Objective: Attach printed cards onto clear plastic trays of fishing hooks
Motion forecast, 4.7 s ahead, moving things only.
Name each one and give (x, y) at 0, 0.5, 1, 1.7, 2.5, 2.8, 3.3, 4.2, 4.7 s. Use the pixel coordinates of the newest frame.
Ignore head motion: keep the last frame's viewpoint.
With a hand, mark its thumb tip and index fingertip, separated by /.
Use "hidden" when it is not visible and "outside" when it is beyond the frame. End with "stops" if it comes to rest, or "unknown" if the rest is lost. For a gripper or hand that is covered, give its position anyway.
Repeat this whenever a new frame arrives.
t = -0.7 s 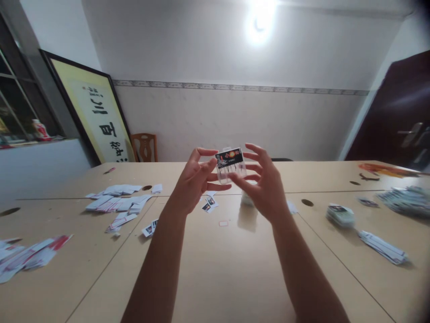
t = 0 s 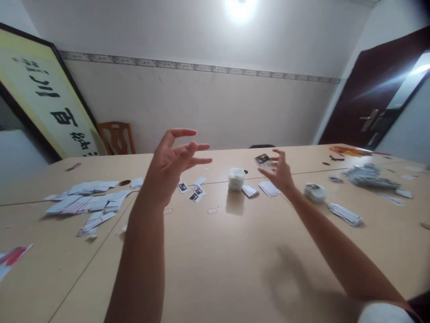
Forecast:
clear hook tray with printed card: (265, 162) (317, 187) (315, 187) stops
black printed sticker card: (199, 191) (199, 191) (199, 191) (199, 191) (198, 192) (198, 191) (199, 191) (198, 186) (200, 175)
left hand: (201, 142)/(197, 137) (201, 145)/(196, 139) (202, 144)/(196, 139) (195, 143)/(190, 139) (180, 151)/(181, 155) (187, 153)/(186, 157) (192, 155)/(190, 159) (196, 178)/(195, 179) (200, 175)/(198, 179)
right hand: (258, 169)/(273, 151) (316, 187)/(331, 179) (309, 187)/(321, 179) (308, 176)/(324, 168) (209, 193)/(203, 190) (206, 192)/(201, 191) (204, 192)/(201, 193) (205, 185)/(202, 187) (208, 171)/(203, 178)

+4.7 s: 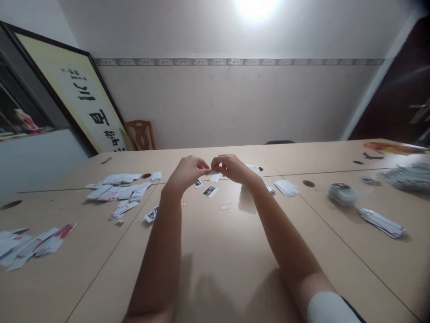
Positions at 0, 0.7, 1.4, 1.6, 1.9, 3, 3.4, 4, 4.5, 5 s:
black printed sticker card: (211, 170) (210, 157) (211, 153) (210, 152) (209, 152) (203, 149) (202, 149) (203, 151) stops
left hand: (212, 171)/(210, 174) (211, 156)/(209, 162) (214, 155)/(211, 158) (213, 155)/(211, 157) (214, 155)/(211, 158) (212, 157)/(205, 159) (211, 160)/(204, 161) (210, 160)/(205, 162) (209, 161)/(204, 163) (208, 164)/(204, 166)
right hand: (220, 167)/(215, 174) (207, 154)/(211, 160) (219, 153)/(219, 157) (220, 152)/(220, 156) (221, 152)/(221, 156) (222, 152)/(224, 157) (222, 152)/(225, 157) (223, 153)/(224, 157) (225, 152)/(226, 156) (227, 152)/(228, 157)

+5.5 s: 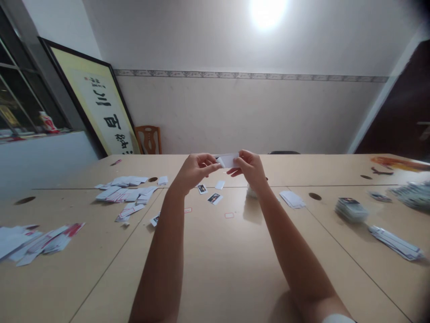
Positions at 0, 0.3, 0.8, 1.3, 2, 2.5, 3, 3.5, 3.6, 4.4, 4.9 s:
black printed sticker card: (226, 161) (229, 165) (220, 167) (222, 168) (222, 169) (222, 169) (223, 170) (224, 173) (224, 174) (226, 174) (228, 172)
left hand: (223, 166)/(218, 168) (227, 166)/(227, 158) (225, 159)/(220, 162) (222, 160)/(220, 161) (224, 162)/(222, 163) (225, 161)/(222, 163) (230, 160)/(223, 162) (229, 162)/(224, 162) (229, 163)/(223, 163) (231, 168)/(226, 167) (232, 174)/(230, 172)
right hand: (234, 160)/(235, 164) (233, 163)/(235, 166) (229, 157)/(228, 164) (228, 163)/(227, 166) (226, 165)/(228, 167) (227, 165)/(228, 166) (229, 165)/(229, 167) (231, 166)/(232, 169) (231, 166)/(232, 169) (234, 165)/(235, 167) (238, 162)/(239, 164)

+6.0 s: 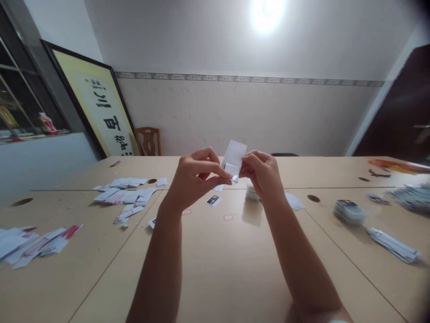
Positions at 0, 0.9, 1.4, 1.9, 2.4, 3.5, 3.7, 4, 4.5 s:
black printed sticker card: (230, 171) (232, 171) (233, 168) (218, 186) (218, 188) (215, 180) (215, 180) stops
white sticker backing paper: (234, 155) (237, 153) (238, 154) (235, 170) (232, 188) (241, 176) (241, 176) (240, 175) (239, 173)
left hand: (236, 183)/(232, 180) (238, 185)/(233, 181) (235, 182)/(231, 179) (222, 176)/(222, 178) (221, 180)/(219, 179) (215, 184)/(213, 180) (215, 184)/(213, 180) (212, 184)/(210, 179) (211, 182)/(208, 176)
right hand: (243, 158)/(245, 164) (244, 158)/(246, 162) (245, 158)/(245, 161) (222, 169)/(219, 165) (220, 180)/(219, 178) (234, 168)/(239, 168) stops

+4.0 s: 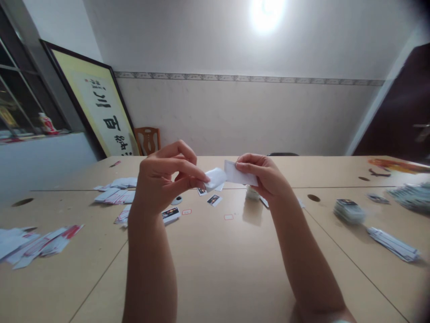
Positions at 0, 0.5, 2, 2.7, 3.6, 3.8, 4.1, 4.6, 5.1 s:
black printed sticker card: (214, 179) (214, 177) (237, 176) (242, 186) (249, 182) (251, 180) (257, 178) stops
white sticker backing paper: (241, 174) (240, 172) (294, 198) hidden hidden hidden hidden hidden hidden
left hand: (213, 183)/(211, 178) (212, 182)/(209, 175) (232, 182)/(242, 173) (232, 192)/(252, 184) (244, 182)/(250, 162) (245, 178)/(247, 168) (245, 172)/(248, 171) (250, 173)/(252, 173) (256, 172)/(255, 173)
right hand: (235, 166)/(239, 166) (235, 164)/(238, 165) (293, 188)/(296, 188) (249, 187)/(254, 166) (249, 181)/(251, 180) (250, 179)/(252, 178) (253, 174)/(255, 174) (255, 171)/(255, 173) (256, 171)/(254, 174)

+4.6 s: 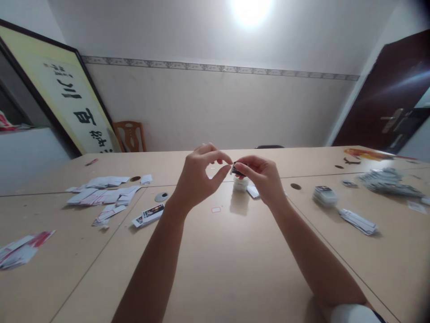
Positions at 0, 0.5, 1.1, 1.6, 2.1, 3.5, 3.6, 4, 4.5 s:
black printed sticker card: (239, 170) (238, 172) (238, 175) (238, 175) (239, 172) (242, 169) (241, 169) (250, 166) (263, 156)
left hand: (230, 166)/(233, 166) (235, 165)/(235, 166) (232, 163)/(233, 167) (234, 161)/(235, 164) (216, 160)/(224, 166) (239, 173)/(236, 176) (237, 172)/(236, 174) (240, 169)/(242, 168) (241, 175)/(241, 166)
right hand: (235, 164)/(236, 166) (235, 164)/(234, 168) (235, 166)/(232, 169) (238, 163)/(234, 168) (238, 167)/(237, 165) (242, 168)/(245, 169) (243, 167)/(245, 167) (250, 163)/(251, 164) (265, 153)/(264, 154)

